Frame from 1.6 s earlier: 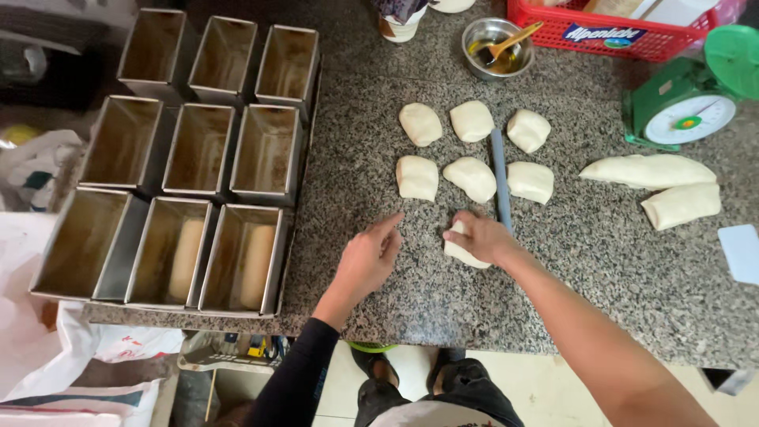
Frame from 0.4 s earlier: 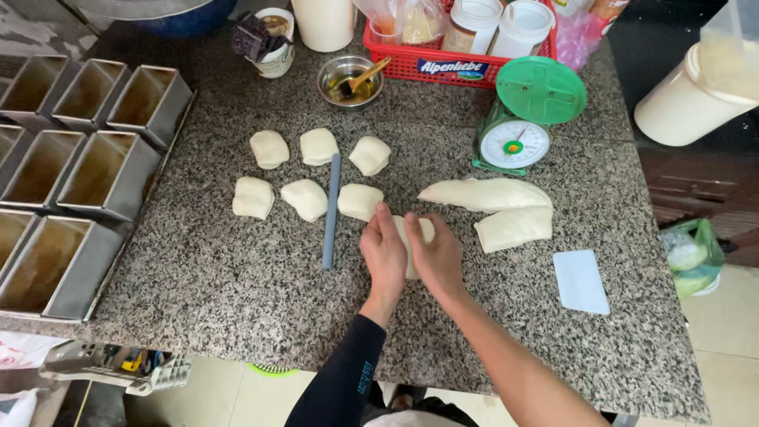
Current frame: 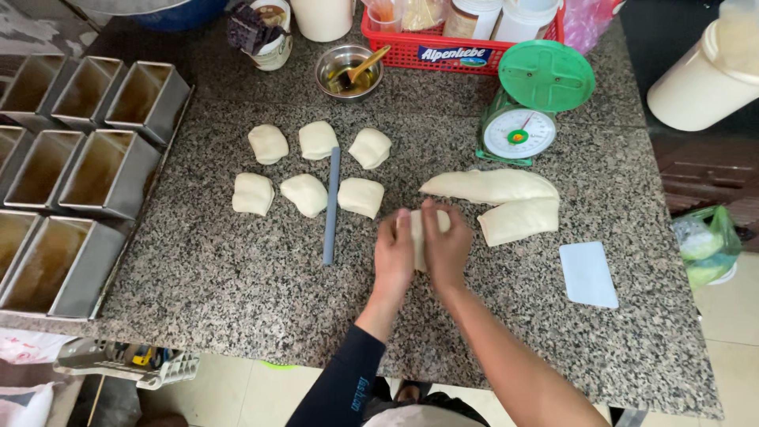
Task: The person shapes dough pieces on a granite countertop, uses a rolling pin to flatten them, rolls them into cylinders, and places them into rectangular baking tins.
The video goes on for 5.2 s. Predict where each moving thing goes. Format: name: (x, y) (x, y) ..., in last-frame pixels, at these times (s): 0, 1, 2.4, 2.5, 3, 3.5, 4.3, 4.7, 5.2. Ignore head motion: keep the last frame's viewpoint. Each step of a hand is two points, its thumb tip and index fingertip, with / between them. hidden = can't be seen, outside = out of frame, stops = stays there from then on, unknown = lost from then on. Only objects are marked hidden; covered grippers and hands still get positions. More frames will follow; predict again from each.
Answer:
gray rolling pin: (331, 206) (331, 206) (404, 267) (404, 272) (405, 278) (407, 273) (405, 323) (408, 269) (412, 217)
small dough piece: (422, 236) (402, 267) (406, 279) stops
left hand: (402, 210)/(403, 213) (416, 293)/(413, 273) (391, 216)/(389, 185) (388, 216)/(384, 185) (385, 237)/(377, 204) (389, 231)/(380, 197) (367, 340)/(374, 308) (385, 257)/(372, 226) (395, 174)/(390, 141)
right hand: (423, 205)/(424, 214) (443, 223)/(438, 222) (436, 221)/(445, 206) (435, 225)/(446, 211) (436, 233)/(450, 220) (435, 225)/(456, 210) (435, 334)/(441, 303) (435, 254)/(449, 231) (426, 162)/(448, 130)

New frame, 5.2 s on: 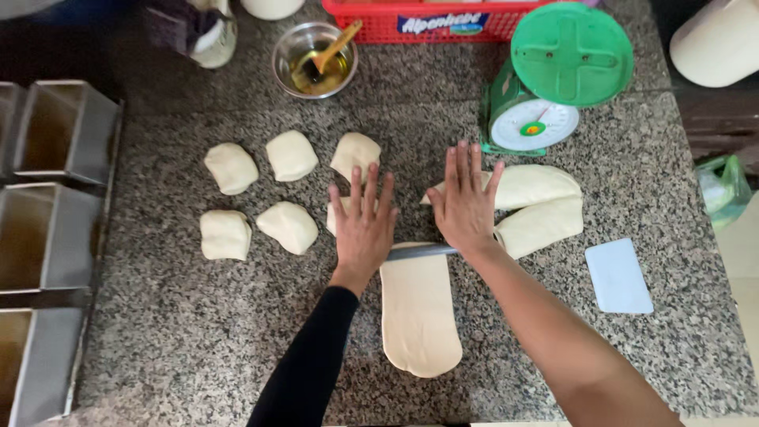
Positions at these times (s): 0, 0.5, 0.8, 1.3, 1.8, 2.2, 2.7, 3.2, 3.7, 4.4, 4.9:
gray rolling pin: (421, 251) (328, 228) (317, 252) stops
small dough piece: (419, 310) (419, 310) (416, 305) (420, 309) (420, 312) (424, 329) (422, 325) (422, 326) (426, 342) (428, 352) (431, 364)
left hand: (396, 208)/(386, 172) (330, 287)/(313, 257) (362, 275)/(356, 242) (412, 324)/(414, 289) (413, 339)/(413, 304) (413, 333)/(411, 302) (412, 356)/(413, 325) (423, 378)/(420, 345) (427, 391)/(422, 355) (432, 402)/(425, 367) (434, 409)/(428, 374)
right hand: (431, 189)/(454, 148) (456, 234)/(463, 210) (433, 265)/(429, 236) (430, 323)/(426, 294) (427, 339)/(424, 308) (430, 332)/(430, 306) (433, 353)/(430, 326) (435, 374)/(430, 343) (440, 393)/(435, 359) (443, 404)/(441, 372) (449, 406)/(446, 370)

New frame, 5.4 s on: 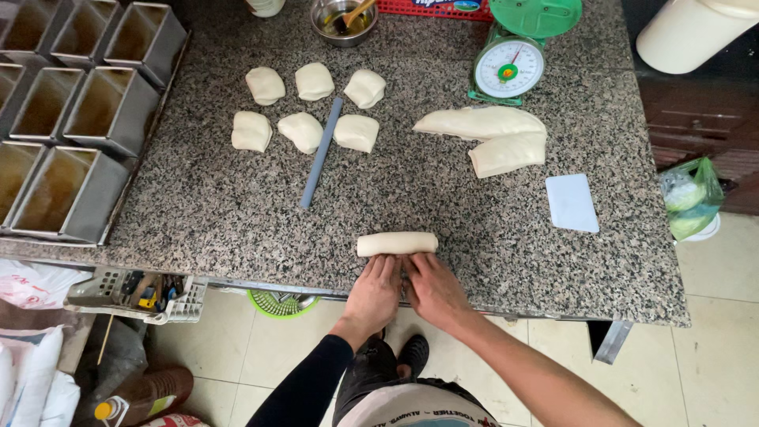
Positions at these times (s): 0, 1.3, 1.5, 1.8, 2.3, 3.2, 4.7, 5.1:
small dough piece: (397, 244) (289, 226) (138, 191) outside outside outside hidden hidden
small dough piece: (356, 133) (356, 133) (356, 133) (356, 133) (356, 133) (356, 133) (336, 145) (388, 141)
left hand: (397, 284)/(395, 256) (312, 231)/(287, 183) (188, 217)/(141, 165) outside outside (12, 90)/(22, 79) (311, 109)/(320, 125) (348, 115)/(375, 132)
right hand: (411, 288)/(410, 260) (308, 217)/(316, 200) (173, 194)/(187, 186) outside/(15, 154) outside (154, 107)/(158, 104) (321, 117)/(345, 107) (372, 121)/(383, 131)

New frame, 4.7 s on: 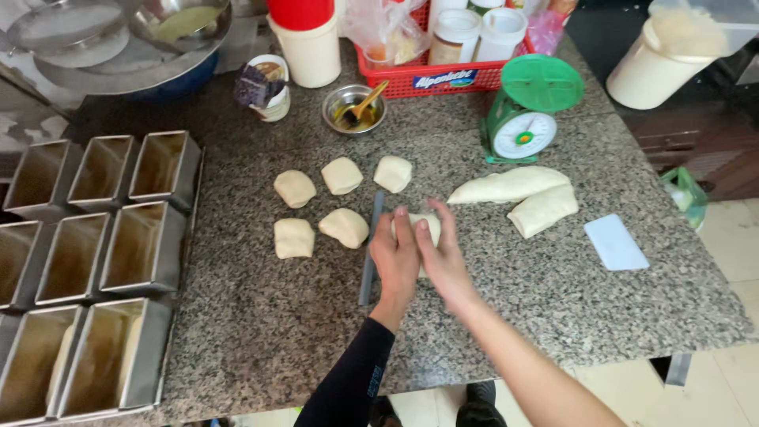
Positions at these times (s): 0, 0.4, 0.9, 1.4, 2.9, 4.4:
gray rolling pin: (371, 247) (371, 247) (371, 247) (371, 247) (449, 258) (459, 284)
small dough piece: (421, 237) (474, 225) (475, 247) (451, 250) (451, 264) (451, 264)
left hand: (403, 214)/(406, 223) (444, 213)/(464, 220) (460, 234)/(478, 236) (470, 237)/(449, 227) (426, 248)/(416, 229) (430, 306)/(423, 280)
right hand: (422, 223)/(433, 204) (471, 216)/(473, 218) (473, 220)/(470, 225) (479, 212)/(451, 218) (473, 238)/(475, 236) (491, 281)/(487, 265)

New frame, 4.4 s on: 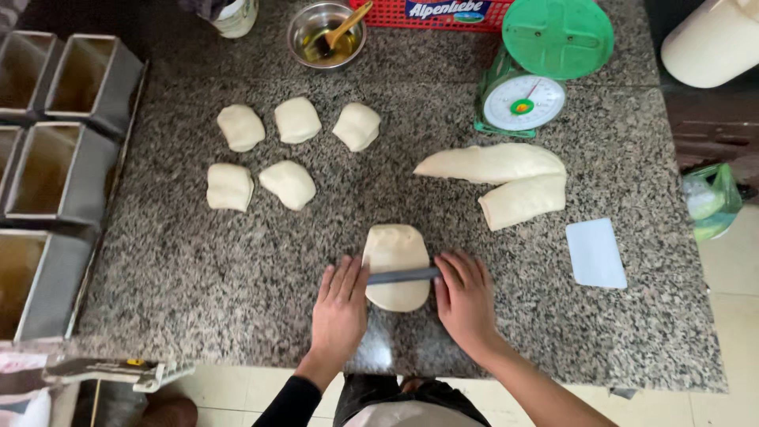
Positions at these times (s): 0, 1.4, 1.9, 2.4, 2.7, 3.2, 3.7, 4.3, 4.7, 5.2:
gray rolling pin: (402, 275) (375, 171) (362, 166) stops
small dough piece: (396, 267) (396, 267) (397, 258) (400, 258) (395, 248) (398, 262) (398, 272) (401, 277) (401, 276) (403, 286)
left hand: (363, 293)/(362, 264) (346, 197)/(343, 186) (381, 228)/(386, 200) (389, 241)/(390, 220) (390, 274)/(390, 240) (389, 274)/(389, 240) (387, 278)/(387, 256) (393, 297)/(393, 267) (397, 318)/(395, 285) (401, 328)/(397, 295)
right hand: (438, 280)/(441, 260) (437, 194)/(438, 179) (400, 235)/(400, 206) (405, 246)/(406, 225) (401, 274)/(405, 251) (405, 277)/(405, 243) (405, 280)/(406, 253) (411, 294)/(410, 270) (411, 321)/(407, 288) (411, 330)/(410, 297)

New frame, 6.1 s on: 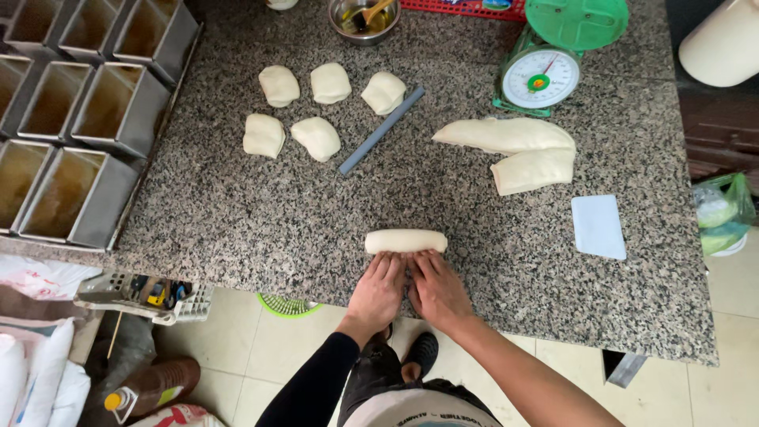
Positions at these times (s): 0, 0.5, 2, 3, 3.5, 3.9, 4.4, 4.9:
small dough piece: (406, 242) (404, 244) (133, 167) (126, 94) (131, 120) (131, 120) hidden hidden
small dough piece: (263, 135) (263, 135) (263, 135) (263, 139) (205, 125) (278, 103) (429, 119) (437, 137)
left hand: (399, 288)/(400, 257) (399, 285)/(400, 255) (100, 148)/(65, 115) (89, 82)/(92, 70) (186, 101)/(200, 93) (260, 63)/(279, 66) (416, 88)/(419, 102) (408, 107)/(427, 133)
right hand: (412, 288)/(412, 258) (412, 288)/(416, 258) (180, 150)/(187, 142) (254, 139)/(266, 120) (202, 108)/(221, 92) (302, 76)/(303, 81) (435, 85)/(427, 104) (450, 103)/(448, 118)

